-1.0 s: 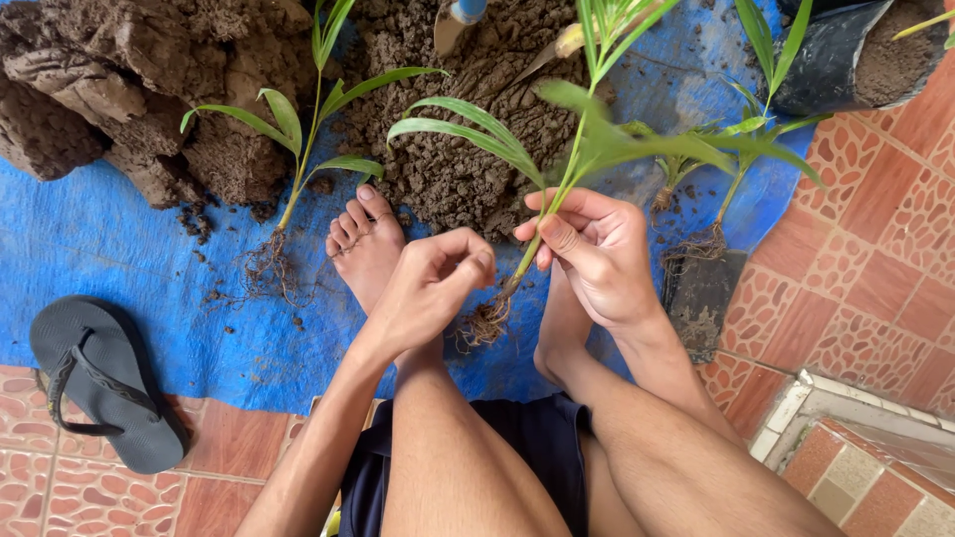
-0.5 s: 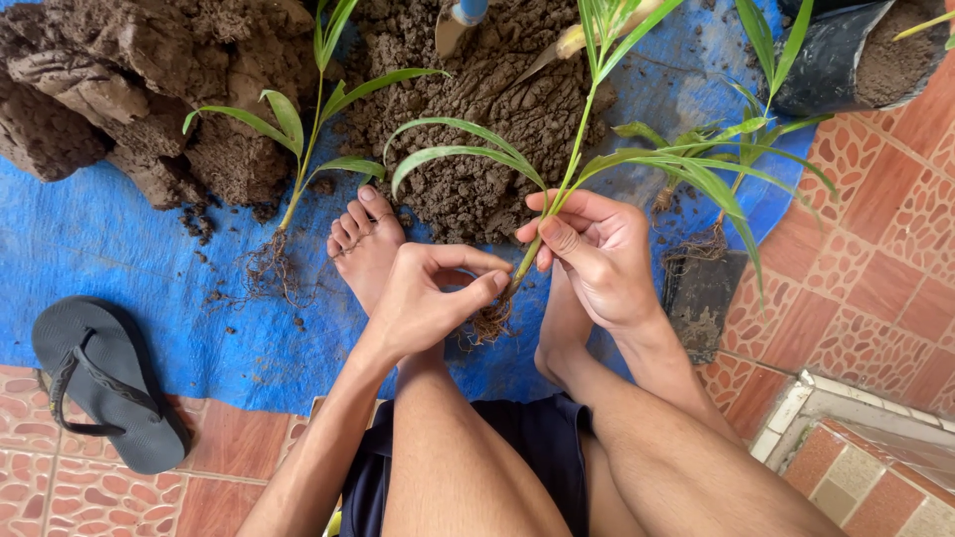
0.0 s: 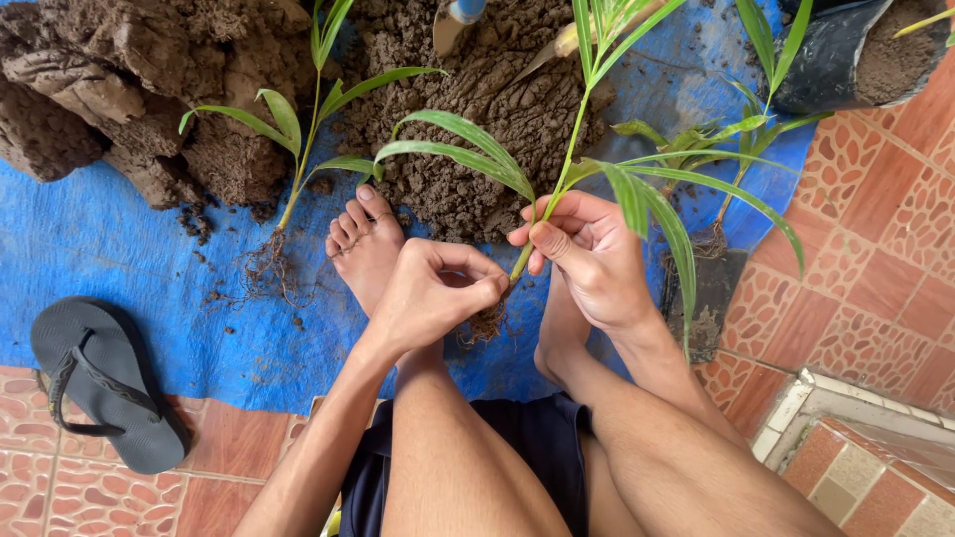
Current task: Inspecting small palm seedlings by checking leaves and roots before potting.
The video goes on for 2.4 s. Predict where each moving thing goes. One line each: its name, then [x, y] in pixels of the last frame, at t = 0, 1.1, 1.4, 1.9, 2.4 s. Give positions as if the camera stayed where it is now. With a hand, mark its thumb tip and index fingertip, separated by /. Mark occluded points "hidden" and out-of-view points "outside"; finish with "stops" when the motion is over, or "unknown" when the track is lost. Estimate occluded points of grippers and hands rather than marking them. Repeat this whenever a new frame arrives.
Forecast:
small palm seedling with bare roots: [557, 194] [550, 191] [543, 194] [542, 197] [536, 198]
left hand: [498, 290]/[506, 282] [496, 286]/[513, 268] [502, 293]/[515, 274] [474, 244]/[495, 242] [495, 301]/[511, 283]

